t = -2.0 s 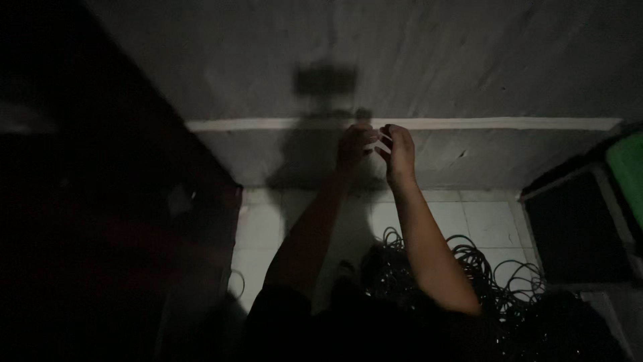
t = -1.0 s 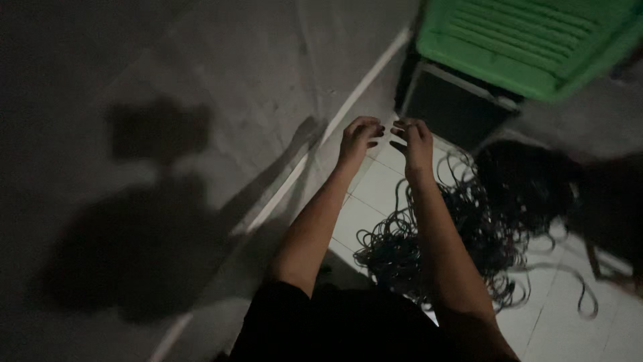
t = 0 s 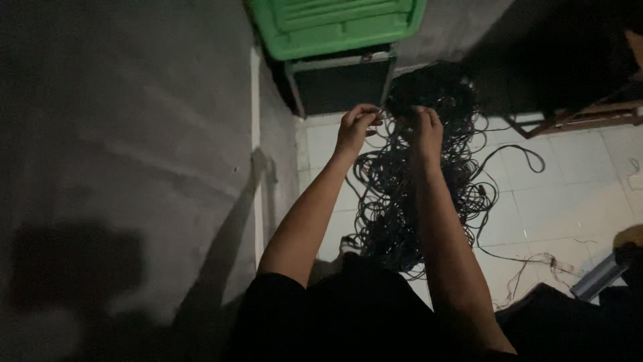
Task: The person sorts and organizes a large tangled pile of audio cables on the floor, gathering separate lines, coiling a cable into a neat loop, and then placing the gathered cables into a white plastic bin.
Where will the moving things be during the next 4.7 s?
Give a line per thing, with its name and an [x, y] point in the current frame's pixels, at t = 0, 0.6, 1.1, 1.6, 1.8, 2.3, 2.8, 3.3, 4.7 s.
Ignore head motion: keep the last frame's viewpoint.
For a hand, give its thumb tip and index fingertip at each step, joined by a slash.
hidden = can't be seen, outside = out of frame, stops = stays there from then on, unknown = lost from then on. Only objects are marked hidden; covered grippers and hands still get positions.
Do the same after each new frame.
left hand: [372, 113]/[377, 110] [422, 66]/[428, 65] [425, 22]/[432, 23] [450, 6]/[457, 8] [461, 5]/[467, 7] [445, 45]/[451, 46] [414, 49]/[417, 53] [405, 53]/[407, 57] [419, 86]/[415, 74]
right hand: [421, 110]/[413, 108] [474, 78]/[467, 76] [479, 56]/[476, 56] [497, 41]/[493, 43] [503, 39]/[498, 41] [481, 64]/[476, 67] [439, 68]/[434, 71] [429, 70]/[426, 71] [420, 89]/[429, 81]

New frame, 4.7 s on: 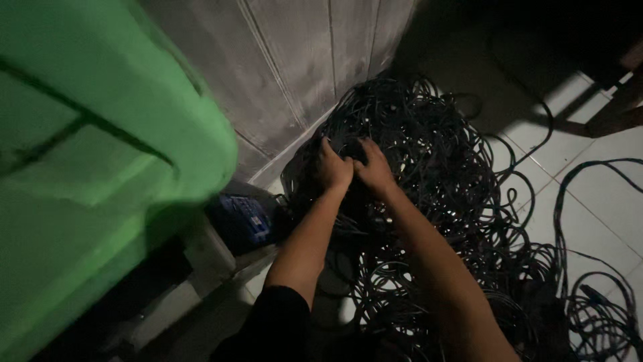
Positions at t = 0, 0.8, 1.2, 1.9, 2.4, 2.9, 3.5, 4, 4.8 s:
coiled black audio cable: hidden [398, 151] [501, 107] [581, 130] [561, 127] [475, 114] [424, 132] [425, 135] [440, 143]
left hand: [348, 157]/[323, 138] [383, 128]/[382, 139] [451, 122]/[461, 101] [456, 195]/[455, 151] [419, 125]/[411, 100] [404, 80]/[408, 81] [403, 125]/[400, 110] [410, 131]/[407, 126] [413, 155]/[403, 157]
right hand: [355, 161]/[361, 137] [389, 127]/[383, 134] [531, 65]/[505, 65] [610, 110]/[583, 120] [638, 72]/[623, 88] [512, 99]/[519, 86] [442, 120]/[455, 86] [437, 123]/[442, 105] [466, 131]/[472, 122]

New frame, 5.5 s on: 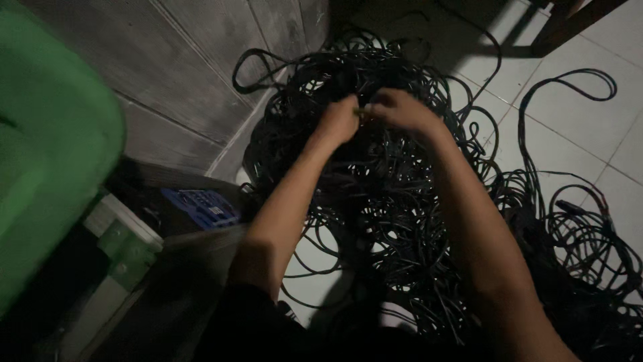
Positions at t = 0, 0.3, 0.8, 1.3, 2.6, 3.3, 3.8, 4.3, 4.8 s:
coiled black audio cable: [372, 111] [368, 103] [401, 67] [463, 51] [416, 130] [419, 99] [444, 67] hidden hidden
left hand: [353, 112]/[354, 109] [358, 62]/[350, 61] [369, 66]/[350, 19] [373, 122]/[366, 89] [390, 131]/[377, 124] [431, 108]/[412, 110] [423, 44]/[405, 14] unknown
right hand: [370, 108]/[373, 96] [344, 126]/[342, 105] [440, 13]/[433, 16] outside/[537, 8] [433, 152]/[437, 155] [431, 73]/[415, 88] [467, 61]/[464, 40] unknown

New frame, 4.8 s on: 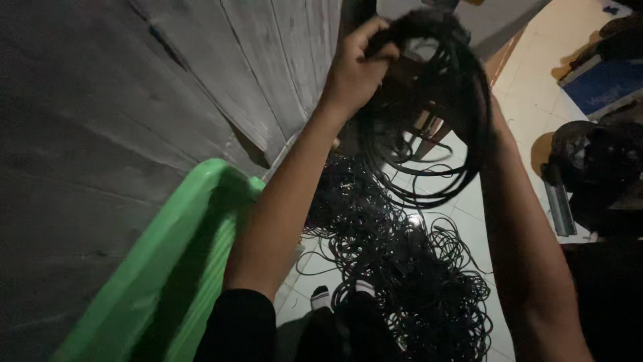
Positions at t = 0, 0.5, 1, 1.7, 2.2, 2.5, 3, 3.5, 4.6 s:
coiled black audio cable: [424, 109] [442, 93] [467, 72] [529, 148] [582, 195] [617, 247] [628, 239] [596, 186] outside
right hand: [469, 67]/[439, 67] [412, 144]/[371, 129] [374, 223]/[343, 227] [570, 195]/[548, 171] [604, 240]/[585, 219] [621, 282]/[609, 247] [634, 272]/[624, 251] [637, 217]/[624, 201] outside

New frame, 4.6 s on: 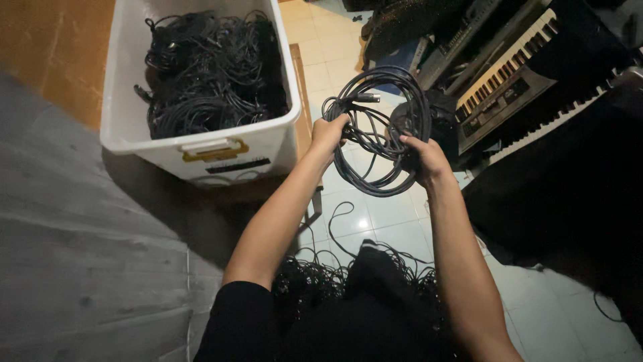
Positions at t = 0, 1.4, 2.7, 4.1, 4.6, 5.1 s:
coiled black audio cable: [379, 131] outside outside outside outside hidden
left hand: [348, 117]/[347, 125] outside [155, 10]/[152, 20] [184, 45]/[165, 44] [228, 67]/[210, 62] [400, 162]/[397, 171]
right hand: [403, 138]/[398, 133] outside outside [184, 14]/[170, 7] [213, 51]/[197, 51] [347, 134]/[336, 144]

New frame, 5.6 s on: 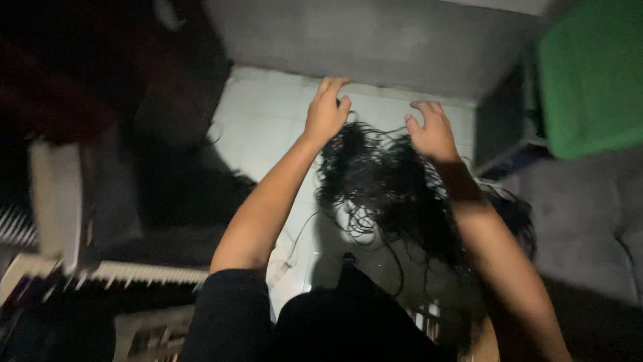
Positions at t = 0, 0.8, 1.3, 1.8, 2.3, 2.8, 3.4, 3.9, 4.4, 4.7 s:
left hand: [346, 97]/[347, 79] [253, 44]/[243, 23] [228, 1]/outside outside outside outside outside outside outside outside
right hand: [410, 116]/[415, 103] [284, 50]/[287, 36] [244, 6]/[242, 4] outside outside outside outside outside outside outside/[478, 7]

